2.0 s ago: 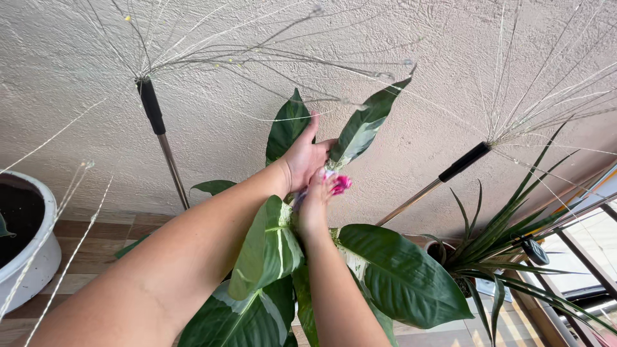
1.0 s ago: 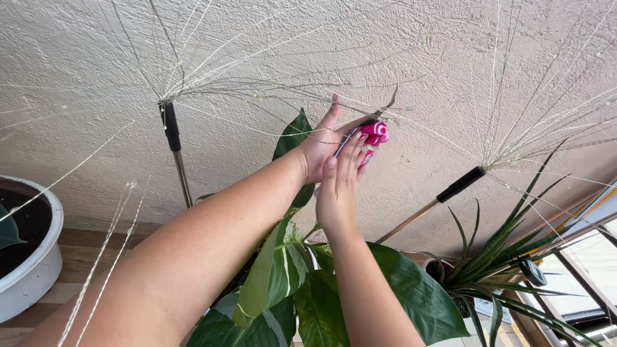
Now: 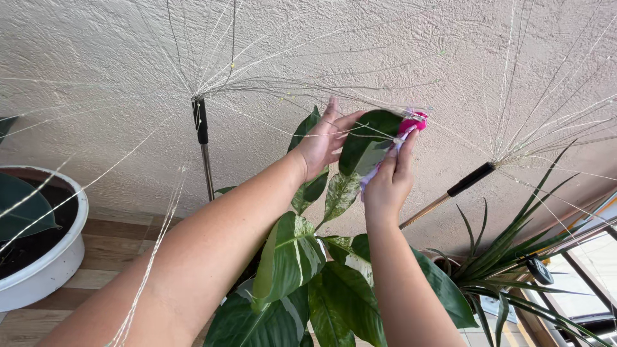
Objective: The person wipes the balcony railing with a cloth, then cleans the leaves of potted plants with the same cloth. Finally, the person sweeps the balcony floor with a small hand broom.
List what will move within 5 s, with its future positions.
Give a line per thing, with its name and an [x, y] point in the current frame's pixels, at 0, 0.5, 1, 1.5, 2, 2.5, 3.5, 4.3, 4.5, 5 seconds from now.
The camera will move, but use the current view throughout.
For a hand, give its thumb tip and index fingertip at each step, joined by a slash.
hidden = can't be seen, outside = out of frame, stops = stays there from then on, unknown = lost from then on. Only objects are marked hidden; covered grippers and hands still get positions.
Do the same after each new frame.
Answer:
pink and white patterned cloth: [407, 131] [332, 139] [301, 164] [308, 144] [295, 168] [293, 148] [304, 208] [227, 249] [249, 186] [279, 212]
left hand: [331, 101]/[365, 113] [303, 175]/[304, 178] [267, 150]/[309, 162] [294, 159]/[308, 169] [280, 160]/[297, 169] [276, 149]/[308, 160] [265, 136]/[286, 141] [237, 196]/[256, 215] [242, 192]/[258, 192] [243, 187]/[263, 195]
right hand: [392, 148]/[416, 124] [323, 178]/[332, 152] [295, 174]/[320, 164] [318, 155]/[317, 144] [295, 193]/[294, 175] [302, 172]/[295, 157] [307, 215]/[307, 209] [242, 258]/[235, 232] [259, 216]/[264, 189] [272, 215]/[274, 213]

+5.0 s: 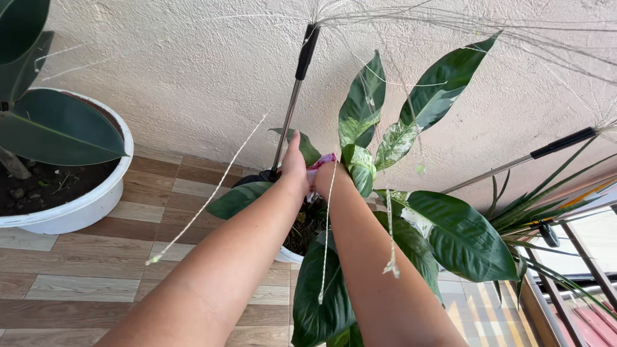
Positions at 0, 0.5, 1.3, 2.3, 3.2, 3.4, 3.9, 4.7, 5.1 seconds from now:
pink and white patterned cloth: [322, 164] [312, 147] [317, 174] [309, 125] [216, 211] [246, 249] [329, 279] [277, 236] [417, 201]
left hand: [294, 135]/[308, 146] [288, 136]/[313, 153] [299, 126]/[306, 142] [298, 127]/[323, 131] [211, 201]/[220, 207] [245, 248]/[243, 232] [306, 267]/[306, 220] [237, 206]/[308, 194] [235, 200]/[291, 197]
right hand: [317, 166]/[316, 164] [309, 167]/[304, 167] [311, 162]/[302, 170] [319, 130]/[306, 122] [295, 296]/[271, 263] [300, 288]/[254, 274] [357, 255]/[329, 254] [273, 258]/[271, 203] [441, 191]/[431, 175]

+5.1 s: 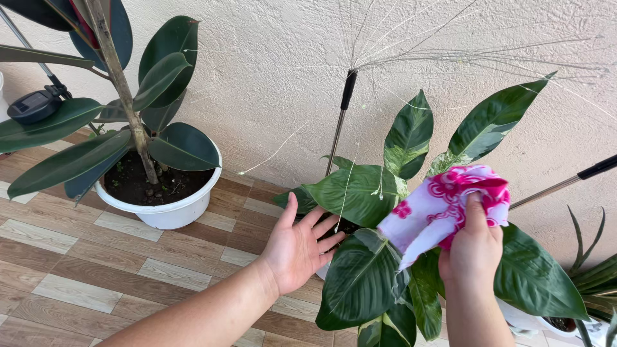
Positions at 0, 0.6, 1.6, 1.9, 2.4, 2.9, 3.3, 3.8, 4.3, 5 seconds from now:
pink and white patterned cloth: [448, 207] [357, 205] [402, 254] [363, 300] [564, 307] [489, 280] [536, 295] outside hidden outside
left hand: [291, 191]/[335, 198] [304, 182]/[363, 188] [329, 228]/[377, 261] [313, 215]/[363, 240] [294, 210]/[292, 214] [440, 328]/[466, 309] [550, 322]/[497, 266] outside outside outside
right hand: [470, 197]/[462, 185] [344, 213]/[345, 183] [397, 265]/[388, 269] [371, 297]/[347, 285] [598, 284]/[568, 260] [496, 266]/[492, 255] [538, 293]/[529, 280] outside unknown

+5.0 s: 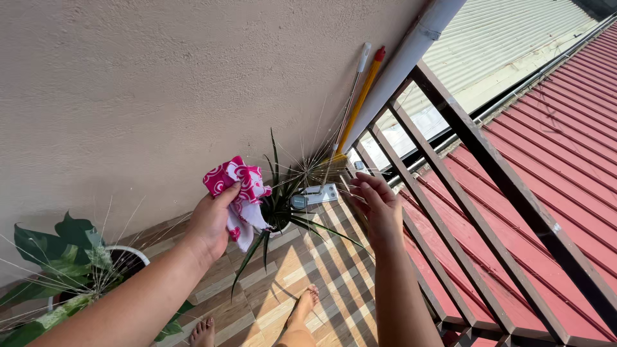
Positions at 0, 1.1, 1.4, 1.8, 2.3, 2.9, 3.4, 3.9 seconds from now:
pink and white patterned cloth: [241, 196] [345, 118] [341, 115] [359, 119] [260, 325] outside outside hidden
yellow broom with red handle tip: [357, 112] [364, 105] [389, 123] [428, 151] [408, 259] outside outside outside
left hand: [235, 185]/[245, 184] [336, 110]/[334, 111] [334, 107]/[333, 106] [350, 113]/[352, 110] [235, 318]/[233, 307] outside outside unknown
right hand: [364, 185]/[357, 176] [365, 86]/[366, 83] [398, 108]/[400, 107] [439, 136]/[441, 136] [391, 246]/[392, 235] outside outside outside

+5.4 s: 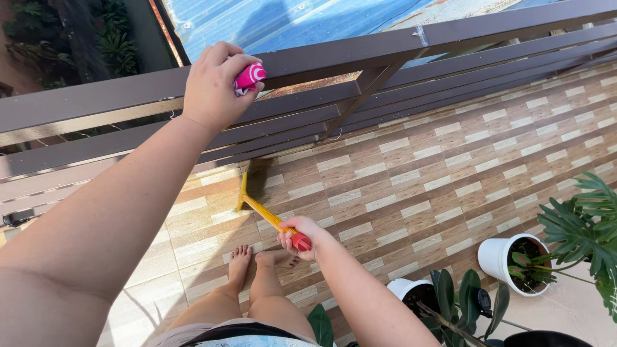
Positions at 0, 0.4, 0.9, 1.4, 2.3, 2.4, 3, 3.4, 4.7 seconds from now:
pink and white patterned cloth: [249, 77] [149, 88] [372, 109] [557, 86] outside outside outside outside outside
yellow broom with red handle tip: [264, 212] [293, 210] [446, 194] [569, 156] outside outside outside outside outside
left hand: [259, 85]/[255, 64] [174, 104]/[147, 63] [387, 105]/[376, 102] [580, 69]/[574, 72] outside outside outside outside outside
right hand: [282, 225]/[282, 231] [345, 210]/[329, 217] [477, 215]/[467, 219] [589, 165]/[578, 166] outside outside outside outside outside

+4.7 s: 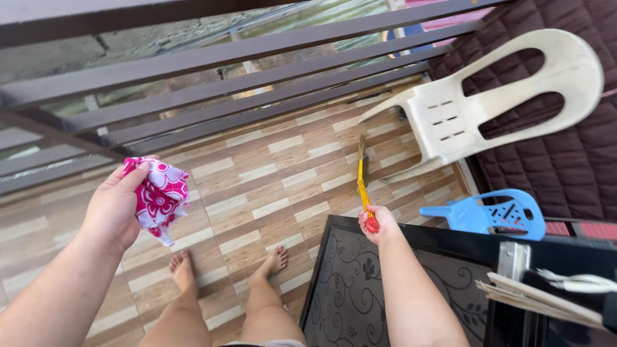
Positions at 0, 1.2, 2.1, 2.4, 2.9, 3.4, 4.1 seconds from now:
pink and white patterned cloth: [159, 196] [34, 315] [64, 336] [60, 326] outside outside outside
yellow broom with red handle tip: [364, 196] [287, 172] [333, 144] [274, 183] [138, 228] [192, 225] [183, 249]
left hand: [144, 166]/[156, 158] outside outside/[29, 337] outside/[31, 327] outside outside outside
right hand: [369, 205]/[365, 209] [296, 177]/[297, 180] [360, 138]/[366, 140] [286, 181]/[292, 184] [185, 200]/[200, 205] [195, 224]/[201, 223] [208, 244]/[217, 251]

